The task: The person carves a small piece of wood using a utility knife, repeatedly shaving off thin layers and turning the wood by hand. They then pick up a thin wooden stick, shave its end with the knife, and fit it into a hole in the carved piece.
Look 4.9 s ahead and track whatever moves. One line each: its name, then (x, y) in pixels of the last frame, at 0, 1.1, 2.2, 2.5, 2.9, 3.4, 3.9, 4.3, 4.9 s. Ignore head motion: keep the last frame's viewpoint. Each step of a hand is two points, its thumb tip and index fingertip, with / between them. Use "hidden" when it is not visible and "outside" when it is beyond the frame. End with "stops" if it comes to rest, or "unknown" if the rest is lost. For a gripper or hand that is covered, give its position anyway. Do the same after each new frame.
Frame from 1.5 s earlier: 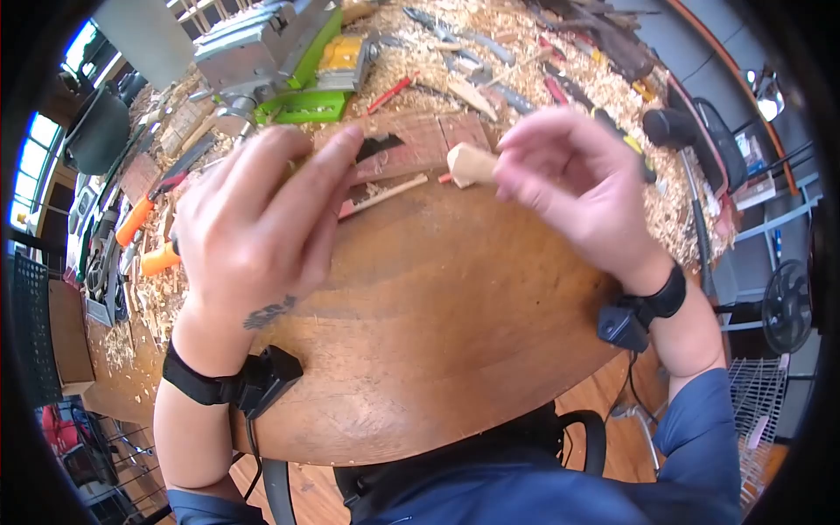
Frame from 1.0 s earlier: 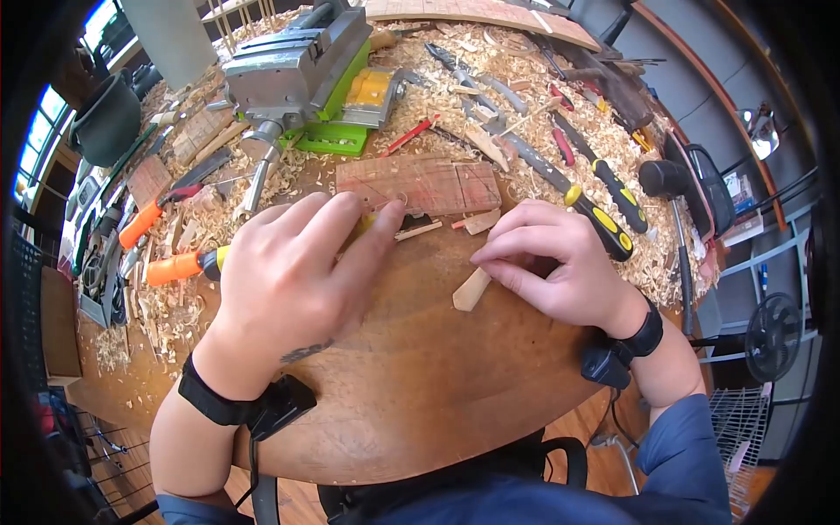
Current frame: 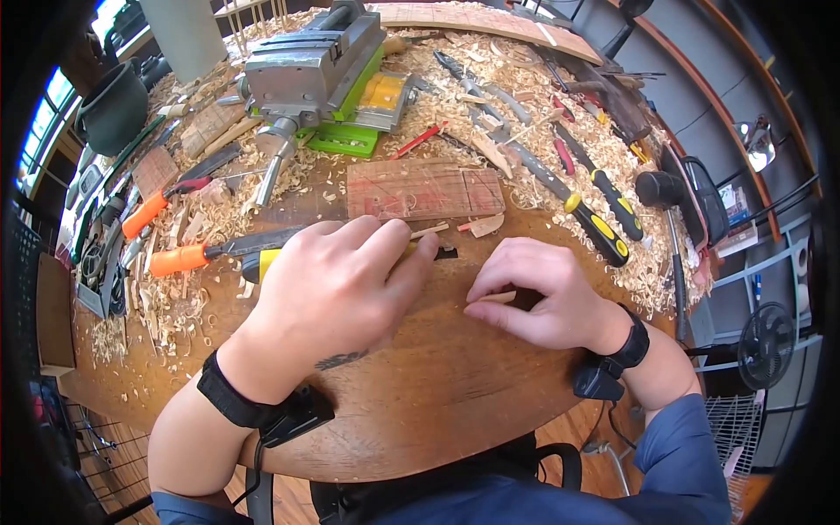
yellow and black utility knife: (349, 257) (399, 246) (412, 249) (416, 261) (414, 247) (416, 249) (418, 250) (421, 256) (418, 258)
small tapered piece of pale wood: (496, 298) (482, 256) (484, 258) (484, 252) (484, 255) (485, 250) (487, 261) (487, 259) (488, 252)
left hand: (391, 273)/(428, 240) (412, 263)/(443, 225) (421, 268)/(464, 228) (418, 281)/(461, 246) (415, 270)/(462, 230) (417, 270)/(463, 232) (426, 268)/(465, 235) (430, 275)/(475, 241) (429, 278)/(468, 245)
right hand: (475, 312)/(474, 300) (489, 246)/(480, 228) (490, 242)/(481, 229) stops

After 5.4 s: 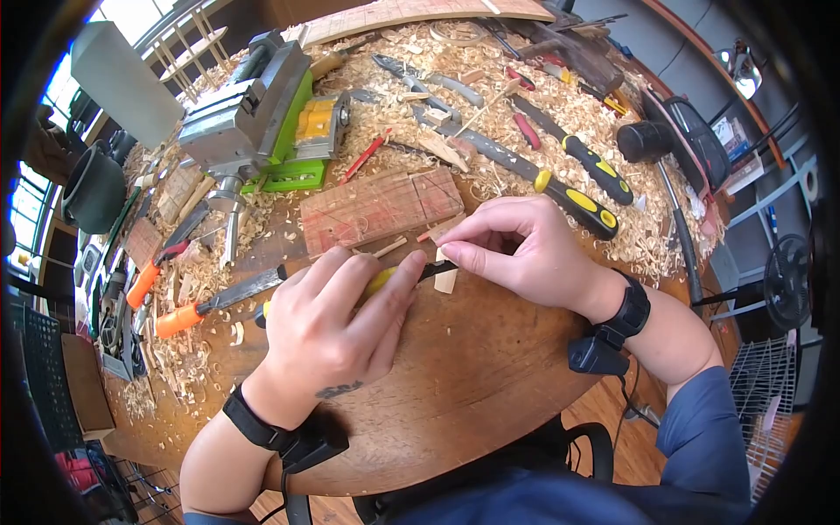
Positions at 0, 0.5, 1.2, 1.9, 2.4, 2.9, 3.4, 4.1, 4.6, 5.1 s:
yellow and black utility knife: (375, 281) (386, 290) (389, 292) (393, 300) (388, 309) (361, 290) (367, 284) (380, 304) (366, 289) (368, 288)
left hand: (389, 294)/(418, 256) (397, 306)/(427, 266) (401, 310)/(427, 266) (394, 321)/(425, 273) (397, 324)/(418, 287) (389, 303)/(409, 265) (392, 297)/(415, 257) (401, 322)/(429, 289) (389, 302)/(412, 267) (394, 303)/(417, 264)
right hand: (447, 254)/(443, 245) (449, 257)/(444, 248) (451, 259)/(444, 247) (449, 261)/(446, 250) (450, 257)/(448, 246) (453, 251)/(440, 246) (464, 250)/(438, 258) (463, 263)/(448, 263) (457, 268)/(444, 258) (456, 262)/(437, 253)

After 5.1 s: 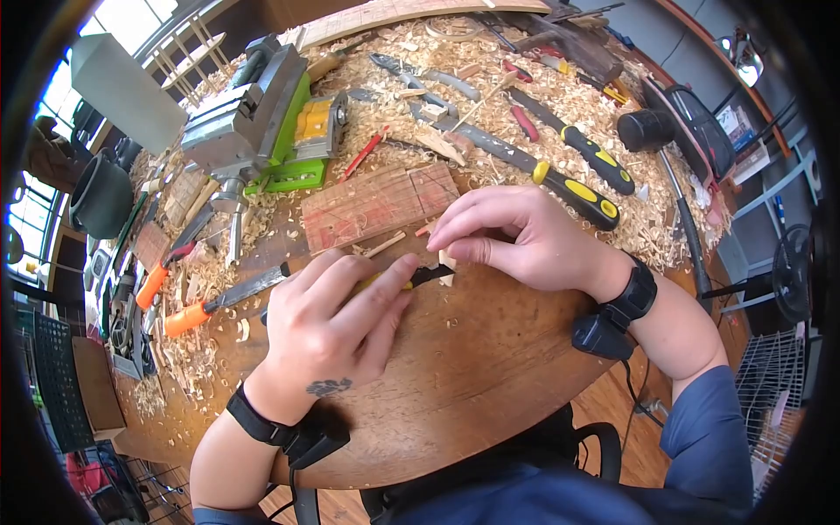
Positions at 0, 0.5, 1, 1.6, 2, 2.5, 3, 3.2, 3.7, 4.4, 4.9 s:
yellow and black utility knife: (366, 282) (370, 279) (380, 289) (377, 288) (380, 298) (387, 302) (376, 286) (381, 288) (384, 292) (388, 295) (370, 280)
left hand: (393, 297)/(413, 257) (394, 292)/(417, 253) (398, 303)/(423, 266) (393, 303)/(419, 262) (395, 310)/(422, 275) (397, 315)/(423, 280) (392, 299)/(418, 259) (397, 301)/(422, 262) (400, 306)/(428, 269) (397, 313)/(429, 273) (385, 296)/(410, 254)

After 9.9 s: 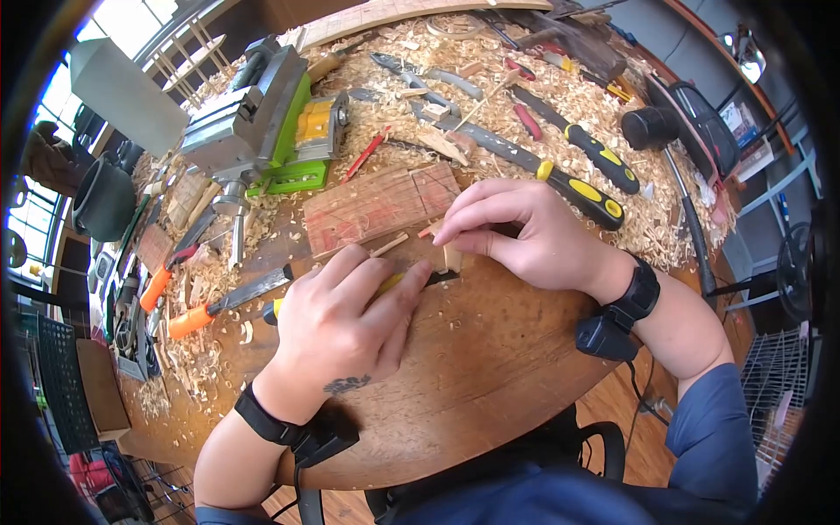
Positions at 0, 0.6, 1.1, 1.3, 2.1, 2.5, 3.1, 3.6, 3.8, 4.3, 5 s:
yellow and black utility knife: (383, 286) (381, 284) (370, 272) (371, 271) (373, 274) (391, 289) (384, 280) (375, 277) (376, 274) (393, 289) (389, 277)
left hand: (397, 297)/(423, 264) (397, 299)/(424, 262) (384, 284)/(408, 245) (387, 282)/(410, 243) (391, 285)/(415, 245) (404, 303)/(429, 267) (399, 296)/(422, 259) (390, 291)/(414, 251) (390, 287)/(415, 245) (407, 301)/(429, 267) (400, 291)/(426, 250)

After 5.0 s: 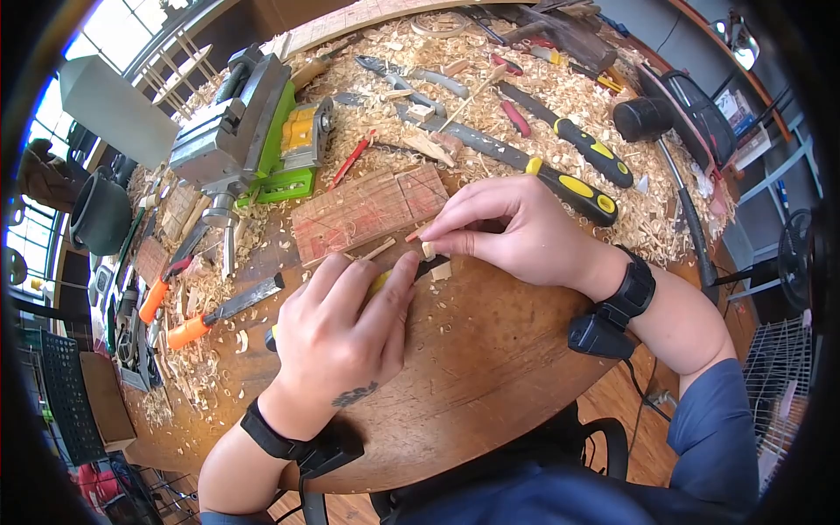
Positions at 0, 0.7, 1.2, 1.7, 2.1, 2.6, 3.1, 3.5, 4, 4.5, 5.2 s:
yellow and black utility knife: (375, 283) (380, 285) (389, 295) (389, 288) (390, 295) (391, 296) (387, 299) (360, 283) (353, 275) (354, 274) (372, 291)
left hand: (388, 297)/(411, 255) (393, 297)/(416, 253) (394, 311)/(418, 262) (390, 305)/(411, 256) (394, 316)/(413, 266) (393, 316)/(410, 263) (390, 318)/(407, 271) (374, 295)/(396, 252) (380, 286)/(397, 249) (381, 285)/(399, 249) (389, 304)/(412, 273)

